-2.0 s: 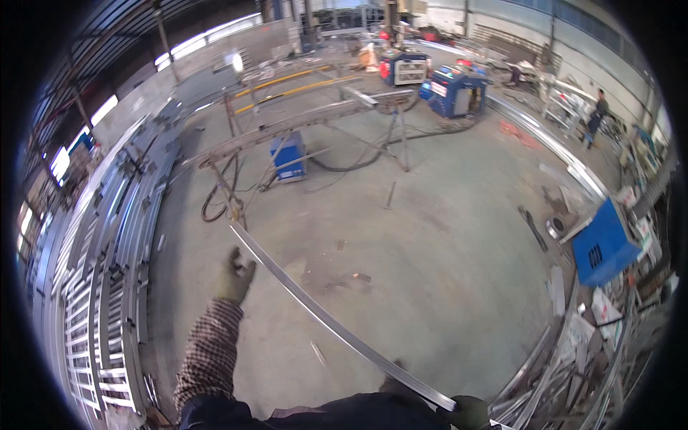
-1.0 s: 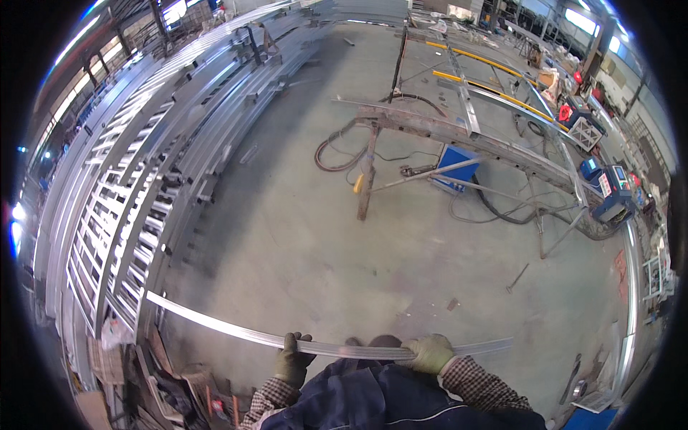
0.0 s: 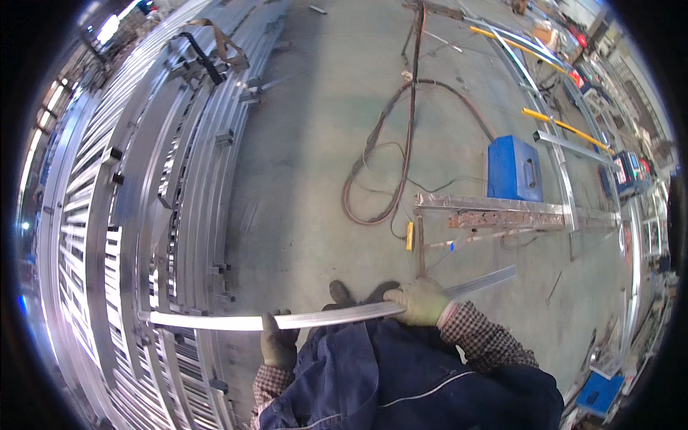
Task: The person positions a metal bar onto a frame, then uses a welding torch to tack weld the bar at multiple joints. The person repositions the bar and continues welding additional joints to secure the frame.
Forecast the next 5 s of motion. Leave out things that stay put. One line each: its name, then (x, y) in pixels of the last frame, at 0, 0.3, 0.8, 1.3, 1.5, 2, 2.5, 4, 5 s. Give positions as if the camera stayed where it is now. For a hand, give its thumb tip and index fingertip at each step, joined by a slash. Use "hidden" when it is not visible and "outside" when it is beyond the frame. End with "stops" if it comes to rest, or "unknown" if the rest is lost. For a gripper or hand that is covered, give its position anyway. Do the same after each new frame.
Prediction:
long silver metal bar: (328, 317) (303, 244) (287, 133) (271, 107) (282, 105) (360, 83) (438, 78) (470, 83) (468, 79)
left hand: (263, 314)/(276, 311) (241, 225)/(255, 229) (240, 119)/(251, 131) (254, 87)/(263, 98) (269, 81)/(276, 94) (352, 58)/(353, 73) (432, 54)/(430, 65) (474, 72)/(470, 83) (476, 80)/(471, 89)
right hand: (388, 312)/(394, 299) (363, 262)/(372, 250) (340, 144)/(348, 138) (313, 139)/(327, 136) (317, 143)/(331, 140) (386, 125)/(395, 124) (451, 112)/(460, 119) (559, 177)/(560, 187) (554, 191)/(555, 202)

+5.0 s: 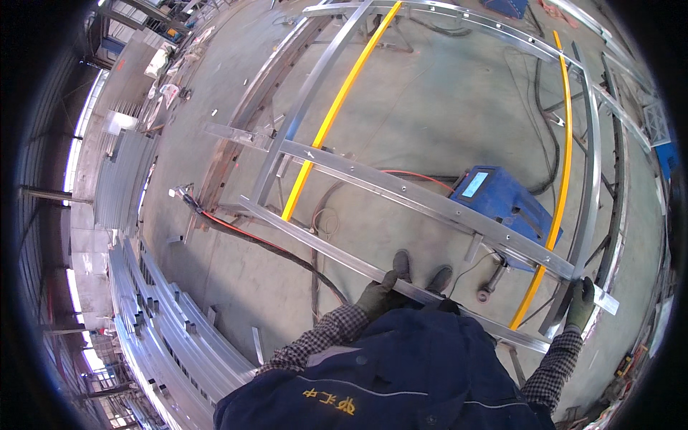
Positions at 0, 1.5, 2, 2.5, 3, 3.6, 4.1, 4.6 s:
long silver metal bar: (385, 279) (411, 300) (413, 302) (412, 302) (415, 303) (407, 303) stops
silver square metal tube: (593, 161) (590, 189) (588, 200) (586, 200) (588, 193) (586, 206) stops
left hand: (394, 274)/(400, 278) (376, 285)/(378, 275) (368, 272)/(378, 278) (369, 275)/(378, 279) (378, 276)/(384, 278) (370, 275)/(372, 275) stops
right hand: (580, 283)/(584, 278) (582, 251)/(589, 251) (570, 246)/(574, 247) (569, 250)/(576, 254) (569, 251)/(576, 257) (572, 249)/(579, 257) (576, 237)/(581, 244) (572, 241)/(576, 254)

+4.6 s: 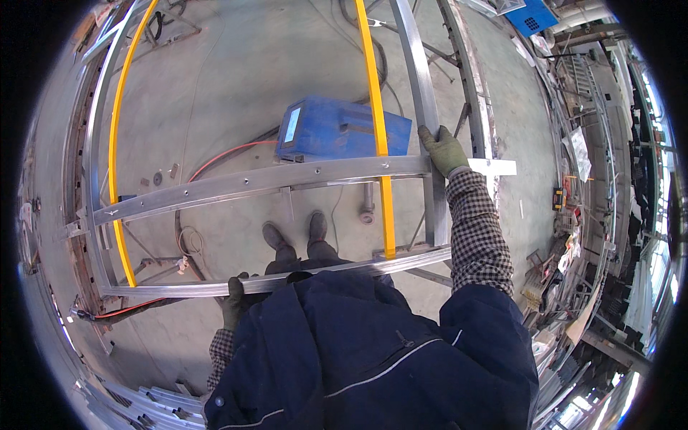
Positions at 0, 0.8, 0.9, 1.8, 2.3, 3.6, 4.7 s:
long silver metal bar: (282, 281) (290, 279) (291, 279) (296, 273) (302, 274) (263, 275) (302, 269)
left hand: (225, 282)/(239, 279) (227, 275)/(241, 273) (228, 275)/(242, 275) (231, 269)/(244, 270) (237, 267)/(251, 265) (206, 279)/(222, 270) (190, 272)/(210, 269)
right hand: (419, 128)/(434, 138) (416, 122)/(435, 123) (415, 124)/(431, 125) (417, 129)/(433, 135) (421, 135)/(438, 137) (467, 232)/(445, 227) (473, 257)/(452, 239)

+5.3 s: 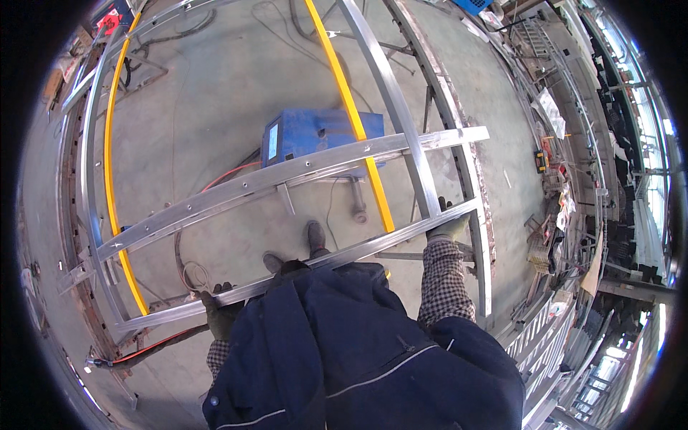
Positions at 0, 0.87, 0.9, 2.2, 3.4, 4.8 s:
right hand: (474, 211)/(454, 202) (476, 210)/(455, 199) (476, 209)/(455, 199) (467, 202)/(453, 200) (364, 150)/(369, 146) (405, 173)/(422, 159)

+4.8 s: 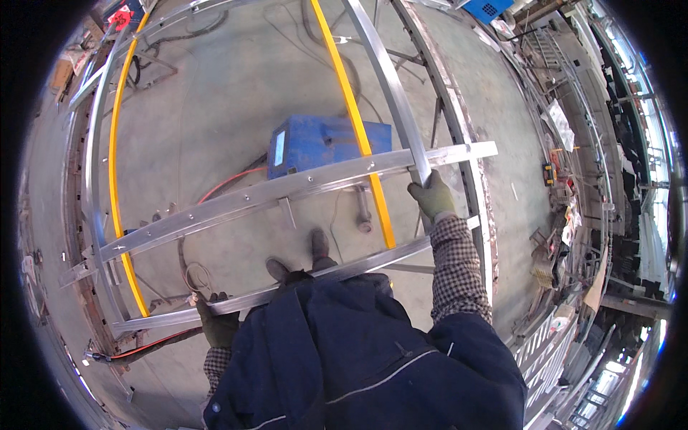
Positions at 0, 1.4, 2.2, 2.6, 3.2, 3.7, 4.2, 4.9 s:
long silver metal bar: (312, 278) (316, 283) (315, 280) (315, 279) (312, 281) (303, 284) (268, 287) (269, 283)
silver square metal tube: (396, 95) (358, 78) stops
left hand: (195, 301)/(211, 296) (194, 303)/(211, 296) (196, 303)/(212, 295) (195, 301)/(210, 294) (196, 301)/(212, 295) (215, 303)/(213, 292) (210, 292)/(230, 286) (210, 290)/(231, 286)
right hand: (410, 187)/(428, 173) (462, 230)/(452, 228) (467, 226)/(459, 224) (464, 225)/(457, 224) (465, 227)/(455, 226) (463, 221)/(458, 221) (469, 214)/(463, 219) (472, 213)/(463, 214)

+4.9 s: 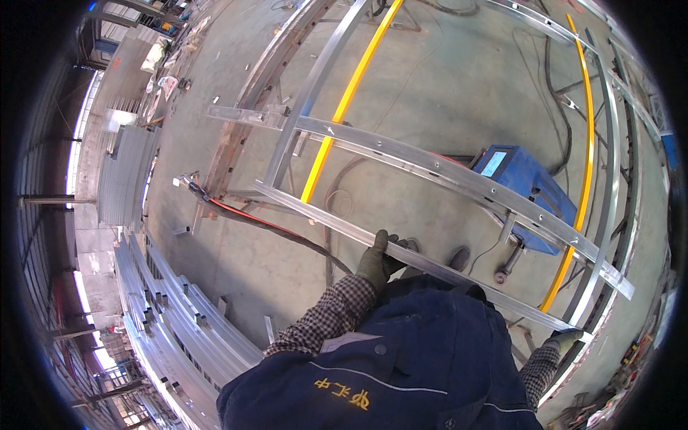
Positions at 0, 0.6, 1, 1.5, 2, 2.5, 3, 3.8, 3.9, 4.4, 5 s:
long silver metal bar: (419, 261) (420, 259) (421, 258) (441, 274) (444, 273) (434, 268) (423, 260) (422, 251) (422, 252) (421, 251) (417, 257)
right hand: (582, 332)/(574, 328) (569, 330)/(573, 328) (583, 322)/(579, 316) (578, 323)/(571, 322) (577, 321)/(571, 320) (578, 320)/(570, 317) (581, 320)/(573, 321) (582, 320)/(583, 311) (586, 321)/(582, 312) (588, 325)/(584, 314) (582, 323)/(577, 317)

